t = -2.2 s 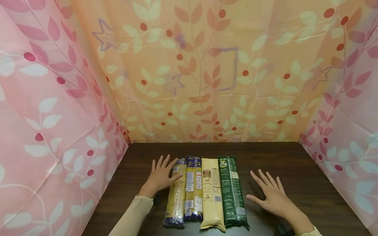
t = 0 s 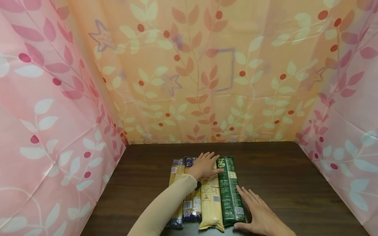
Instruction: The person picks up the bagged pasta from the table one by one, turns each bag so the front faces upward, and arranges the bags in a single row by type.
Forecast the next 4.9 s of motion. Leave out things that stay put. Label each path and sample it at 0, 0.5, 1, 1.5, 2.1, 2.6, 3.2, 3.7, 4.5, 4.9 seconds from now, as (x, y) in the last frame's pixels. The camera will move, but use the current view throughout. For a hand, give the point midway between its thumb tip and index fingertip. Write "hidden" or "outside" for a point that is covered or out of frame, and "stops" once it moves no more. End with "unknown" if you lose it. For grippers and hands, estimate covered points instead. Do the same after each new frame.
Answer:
green pasta bag with red label: (230, 190) (230, 190) (230, 190) (230, 190) (230, 190) (231, 190) (231, 189) (228, 186) (226, 179) (225, 178)
left hand: (221, 164) (224, 163) (225, 163) (225, 166) (227, 166) (228, 162) (225, 156) (220, 156) (215, 150) (214, 148)
right hand: (235, 206) (235, 208) (237, 210) (236, 209) (236, 210) (236, 209) (233, 206) (236, 202) (235, 199) (236, 198)

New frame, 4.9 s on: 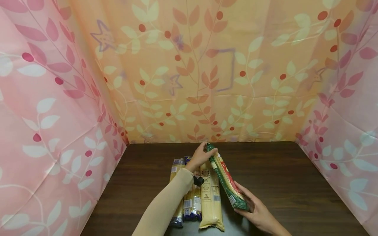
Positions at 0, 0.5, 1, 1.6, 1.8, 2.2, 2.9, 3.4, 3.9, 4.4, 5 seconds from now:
green pasta bag with red label: (225, 177) (225, 178) (226, 178) (227, 179) (227, 179) (231, 178) (238, 176) (240, 176) stops
left hand: (214, 148) (214, 150) (214, 147) (217, 148) (217, 149) (220, 150) (228, 152) (230, 154) (232, 155) (230, 155) (218, 160)
right hand: (235, 197) (234, 197) (239, 198) (235, 199) (235, 199) (240, 196) (245, 194) (247, 192) (249, 193) (248, 194) (247, 197)

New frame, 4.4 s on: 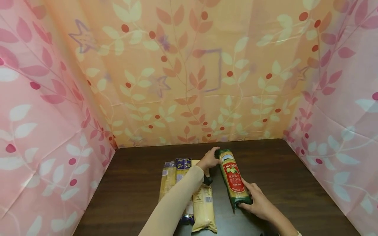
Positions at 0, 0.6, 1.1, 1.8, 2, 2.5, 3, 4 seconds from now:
cream-yellow pasta bag: (203, 195) (203, 195) (203, 195) (203, 195) (203, 195) (203, 195) (202, 193) (206, 186)
left hand: (221, 155) (209, 161) (205, 165) (205, 166) (205, 166) (205, 166) (205, 163) (204, 154)
right hand: (239, 194) (239, 196) (224, 199) (208, 214) (207, 215) (206, 216) (206, 214) (211, 204)

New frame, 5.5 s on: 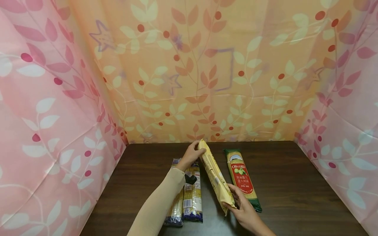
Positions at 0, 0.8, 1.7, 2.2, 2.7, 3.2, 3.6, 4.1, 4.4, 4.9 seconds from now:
left hand: (205, 146) (207, 144) (207, 147) (209, 149) (210, 152) (212, 153) (211, 154) (209, 153) (209, 152) (204, 151)

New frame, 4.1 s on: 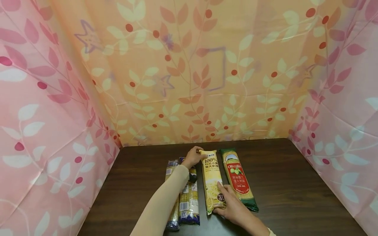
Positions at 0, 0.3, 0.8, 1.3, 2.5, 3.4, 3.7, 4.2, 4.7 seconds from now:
clear spaghetti bag with dark blue ends and gold label: (189, 190) (189, 190) (189, 190) (189, 190) (189, 190) (190, 189) (191, 186) (193, 184) (193, 181)
left hand: (205, 153) (204, 153) (200, 152) (193, 160) (192, 164) (191, 159) (193, 154) (192, 154) (189, 150)
right hand: (215, 198) (214, 199) (214, 200) (206, 204) (191, 213) (192, 209) (194, 204) (197, 202) (198, 198)

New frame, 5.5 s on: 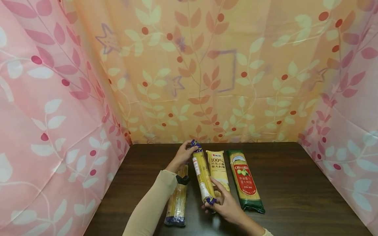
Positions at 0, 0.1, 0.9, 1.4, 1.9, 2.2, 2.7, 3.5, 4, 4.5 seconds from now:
clear spaghetti bag with dark blue ends and gold label: (203, 174) (202, 174) (204, 176) (203, 177) (200, 178) (199, 177) (198, 178) stops
left hand: (196, 144) (196, 144) (199, 146) (198, 147) (196, 150) (194, 151) (194, 153) (195, 156) (195, 156) (193, 154)
right hand: (207, 191) (207, 191) (206, 193) (209, 192) (203, 194) (202, 193) (200, 193) (199, 194) stops

